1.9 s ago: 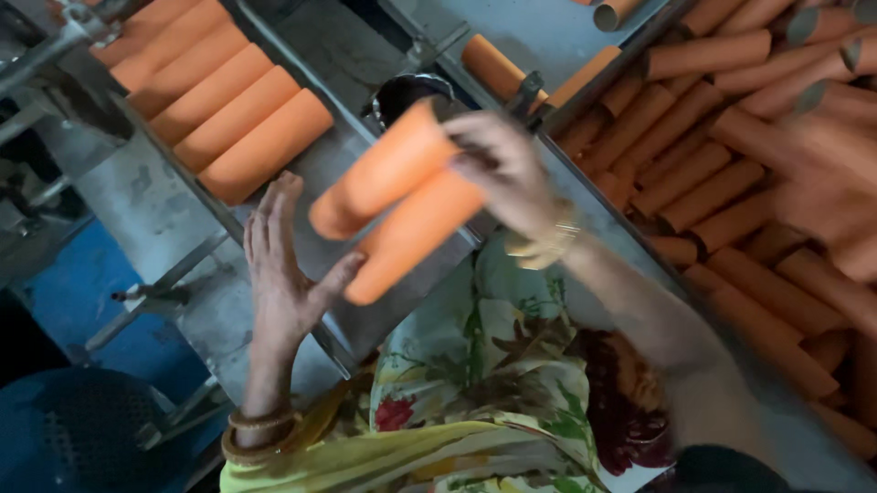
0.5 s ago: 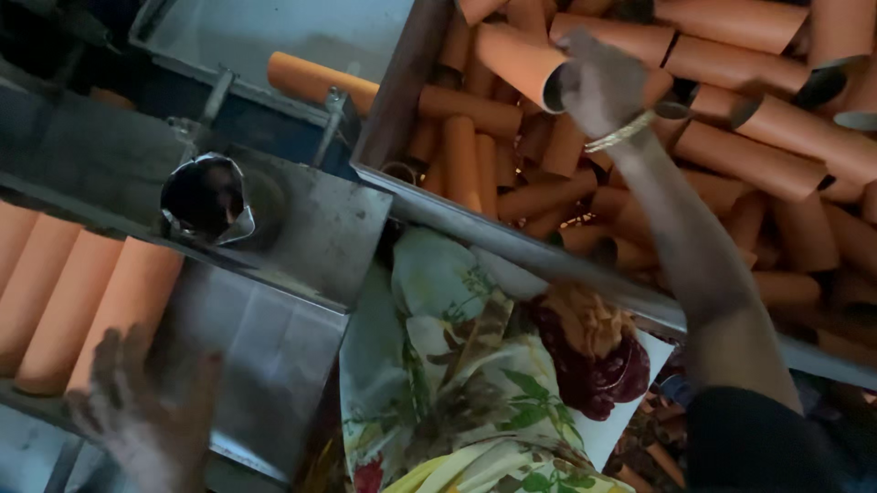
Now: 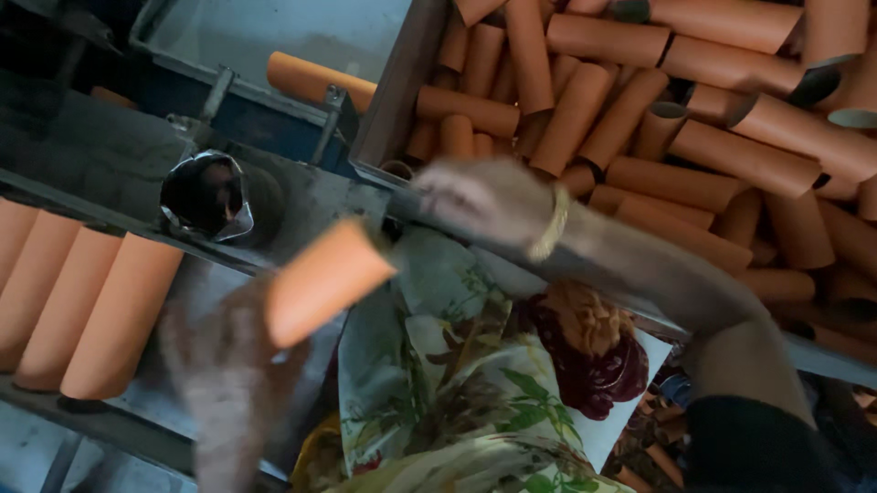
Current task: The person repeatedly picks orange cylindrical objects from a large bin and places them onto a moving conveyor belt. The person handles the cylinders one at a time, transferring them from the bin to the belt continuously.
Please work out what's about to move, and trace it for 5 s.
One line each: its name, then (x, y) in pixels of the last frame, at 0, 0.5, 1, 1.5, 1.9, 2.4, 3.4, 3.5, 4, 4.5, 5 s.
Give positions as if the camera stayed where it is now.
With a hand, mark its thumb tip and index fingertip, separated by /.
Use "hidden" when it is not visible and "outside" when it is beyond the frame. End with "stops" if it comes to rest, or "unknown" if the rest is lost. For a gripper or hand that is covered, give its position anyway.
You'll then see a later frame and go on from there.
orange cardboard tube: (326, 282) (158, 324) (87, 298) stops
orange cardboard tube: (571, 118) (583, 86) (388, 263) (178, 314) (173, 317) (169, 314) (121, 316) (110, 315) (33, 300) stops
orange cardboard tube: hidden hidden hidden hidden hidden hidden (561, 70) (586, 65) (328, 326) (170, 303) (67, 305)
orange cardboard tube: hidden hidden hidden hidden hidden hidden outside outside (383, 188) (445, 103) (302, 288)
left hand: (299, 341)/(262, 281) (178, 381)/(99, 340) (367, 340)/(294, 287) (209, 362)/(131, 338) (191, 377)/(122, 348) (186, 368)/(113, 342) (180, 359)/(110, 349) (180, 359)/(112, 351) (324, 345)/(236, 310) (185, 355)/(115, 307) (339, 341)/(251, 276)
right hand: (431, 205)/(418, 195) (562, 128)/(563, 112) (487, 232)/(446, 205) (521, 123)/(534, 94) (510, 140)/(521, 120) (506, 122)/(519, 107) (602, 19)/(607, 20) (624, 5)/outside (424, 253)/(430, 255) (489, 108)/(505, 87) (376, 255)/(365, 241)

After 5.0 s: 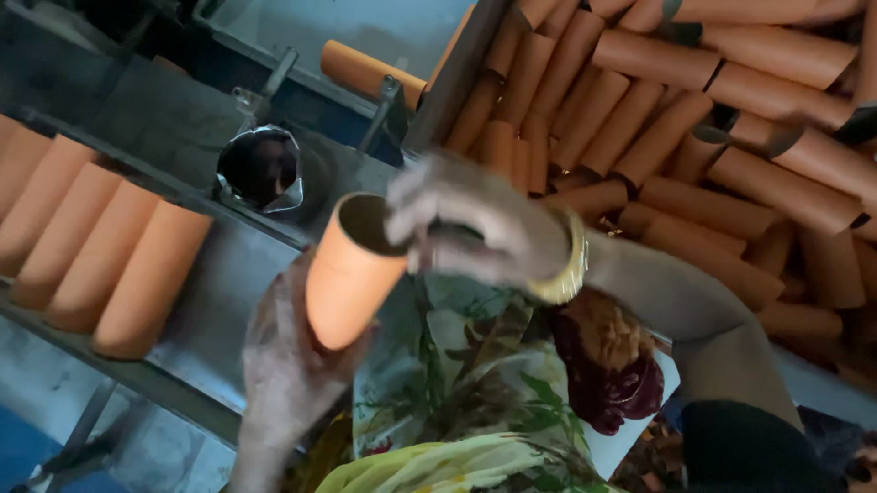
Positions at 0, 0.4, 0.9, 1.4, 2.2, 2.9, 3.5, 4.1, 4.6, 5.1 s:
orange cardboard tube: (356, 271) (178, 280) (117, 261) (117, 261) (117, 261) hidden hidden hidden hidden hidden
orange cardboard tube: hidden hidden (548, 99) (612, 87) (231, 282) (127, 264) stops
orange cardboard tube: hidden hidden (517, 180) (615, 134) (556, 300) (446, 335) (201, 283) (194, 271) (156, 281) (120, 278)
pair of orange tubes: hidden hidden hidden hidden hidden hidden hidden (668, 206) (654, 134) (258, 293)
left hand: (376, 328)/(305, 256) (205, 325)/(129, 288) (205, 322)/(152, 291) (248, 306)/(192, 266) (255, 340)/(207, 287) (423, 379)/(411, 301) (192, 348)/(153, 301) (194, 324)/(159, 303) (197, 316)/(142, 295) (194, 371)/(113, 337)
right hand: (431, 247)/(420, 234) (490, 122)/(502, 91) (483, 153)/(492, 126) (604, 157)/(658, 120) (556, 336)/(591, 304) (592, 342)/(578, 303) (753, 225)/(770, 212) (723, 211)/(717, 198) (692, 171)/(690, 147) (302, 233)/(271, 226)

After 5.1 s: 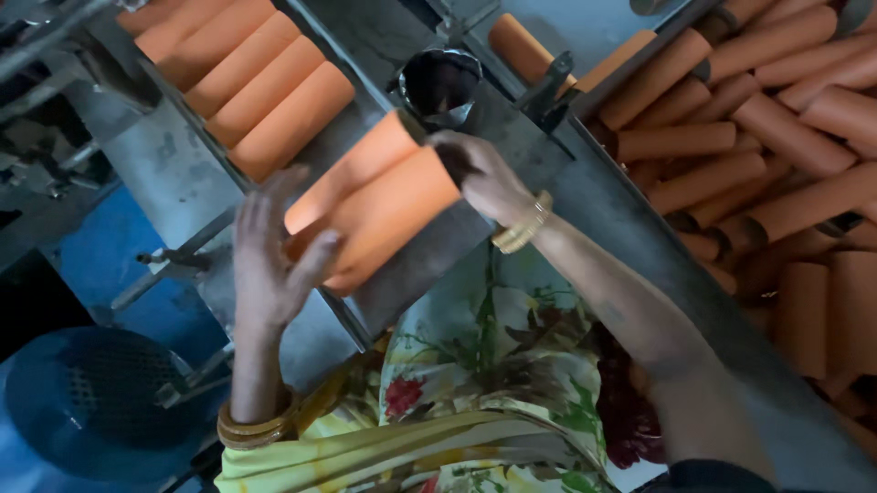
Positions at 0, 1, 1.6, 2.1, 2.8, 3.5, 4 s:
pair of orange tubes: (373, 203) (369, 179) (320, 176) (283, 143) stops
orange cardboard tube: hidden hidden (817, 207) (836, 213) (570, 228) (341, 184) (314, 181)
left hand: (342, 233)/(297, 174) (366, 228)/(342, 184) (344, 245)/(315, 199) (349, 240)/(320, 207) (518, 273)/(536, 189) (328, 233)/(307, 168) (355, 223)/(324, 175)
right hand: (448, 163)/(427, 145) (743, 175)/(749, 156) (789, 245)/(807, 237) (744, 205)/(756, 198) (661, 252)/(660, 205) (725, 157)/(743, 143) (748, 150)/(769, 150)

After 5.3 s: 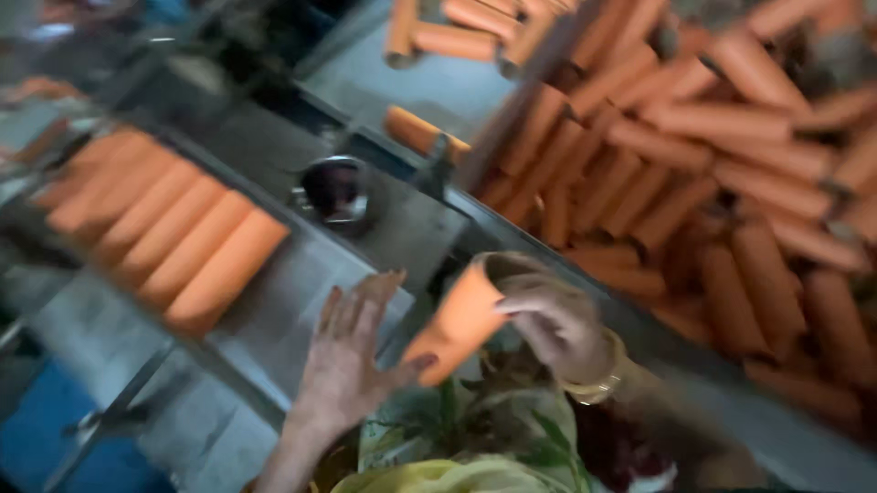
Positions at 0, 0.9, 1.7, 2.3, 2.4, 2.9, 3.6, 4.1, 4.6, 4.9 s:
orange cardboard tube: (459, 322) (263, 273) (226, 256) (216, 242) (216, 242) (216, 242) (216, 242) hidden hidden hidden
pair of orange tubes: hidden hidden (667, 141) (303, 284) (298, 286) (273, 265) (253, 265) (219, 238) stops
orange cardboard tube: hidden hidden hidden hidden hidden hidden (591, 238) (475, 214) (278, 269) (272, 266)
left hand: (423, 363)/(390, 278) (273, 304)/(242, 267) (316, 288)/(280, 239) (338, 344)/(281, 271) (326, 343)/(279, 276) (306, 317)/(263, 269) (289, 322)/(248, 290) (412, 323)/(373, 259) (278, 317)/(248, 267) (257, 320)/(240, 276)
right hand: (519, 306)/(505, 306) (615, 235)/(600, 220) (736, 157)/(739, 163) (335, 247)/(335, 241) (330, 247)/(327, 237) (563, 167)/(561, 156) (617, 224)/(608, 205) (511, 277)/(492, 272) (676, 266)/(666, 232) (694, 252)/(680, 232)

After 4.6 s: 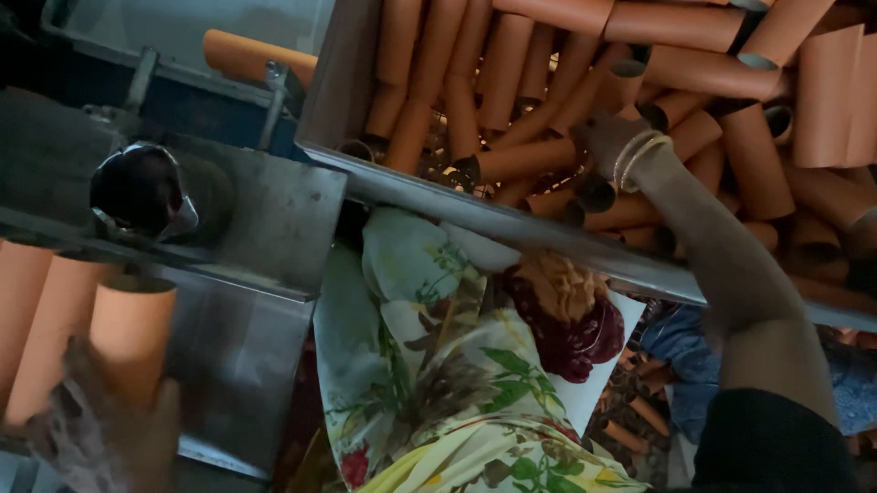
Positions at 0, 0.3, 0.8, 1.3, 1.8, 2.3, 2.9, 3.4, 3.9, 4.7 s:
orange cardboard tube: (130, 340) (129, 330) (87, 367) (30, 359) (30, 359) (30, 359) (30, 359) hidden hidden hidden
orange cardboard tube: hidden (590, 153) (648, 72) outside (123, 368) (50, 342) (50, 342) (50, 342) (50, 342) hidden
orange cardboard tube: hidden hidden (609, 138) outside (421, 370) (294, 326) (126, 335) (84, 335) stops
orange cardboard tube: hidden hidden hidden (513, 183) (513, 183) (507, 168) (503, 159) (396, 163) (132, 340) (111, 334)
left hand: (164, 387)/(85, 356) (146, 393)/(90, 360) (177, 364)/(103, 345) (355, 474)/(353, 354) (195, 371)/(118, 336) (288, 378)/(232, 318) (168, 384)/(93, 364) (313, 353)/(209, 312) (211, 365)/(126, 331) (124, 392)/(57, 379)
right hand: (589, 163)/(572, 127) (604, 139)/(587, 120) (676, 109)/(651, 84) (455, 364)/(403, 407) (456, 326)/(429, 307) (452, 196)/(426, 176) (520, 142)/(526, 104) (475, 222)/(468, 200) (506, 231)/(496, 211) (665, 122)/(675, 104)

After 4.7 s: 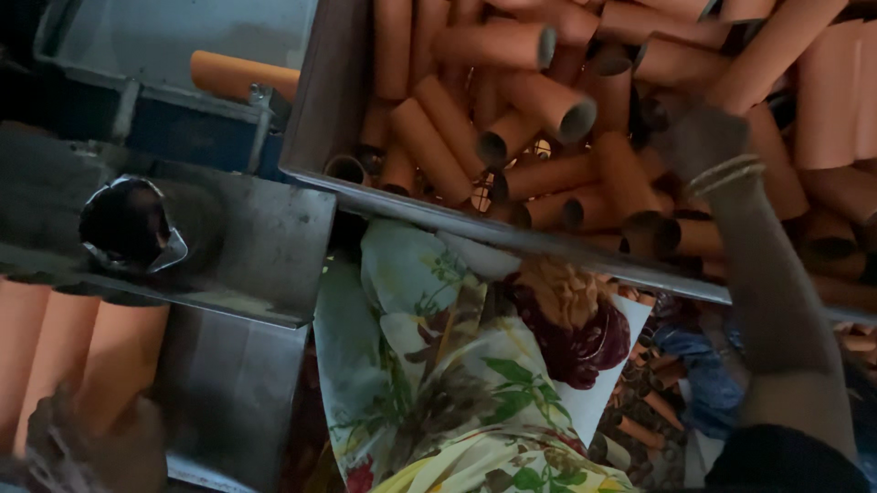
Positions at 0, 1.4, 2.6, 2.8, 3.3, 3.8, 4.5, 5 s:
orange cardboard tube: (121, 360) (56, 387) outside outside outside hidden hidden hidden
orange cardboard tube: hidden (668, 74) (81, 361) (53, 379) outside stops
orange cardboard tube: hidden (553, 95) (550, 84) (528, 60) (271, 322) (80, 357) (21, 375) (21, 375)
orange cardboard tube: hidden hidden (463, 96) (463, 96) (463, 96) (473, 96) (341, 332) (114, 365)
pair of orange tubes: hidden hidden hidden hidden hidden hidden (530, 161) (542, 143)
left hand: (135, 415)/(70, 406) (173, 395)/(99, 381) (116, 426)/(51, 404) (169, 385)/(69, 367) (268, 362)/(211, 316) (118, 407)/(38, 391) (327, 369)/(286, 316) (134, 422)/(63, 390)
right hand: (662, 129)/(672, 110) (683, 86)/(711, 60) (574, 76)/(573, 59) (553, 38)/(538, 35) (412, 228)/(384, 208) (515, 114)/(510, 90) (411, 248)/(391, 241) (523, 190)/(504, 167)

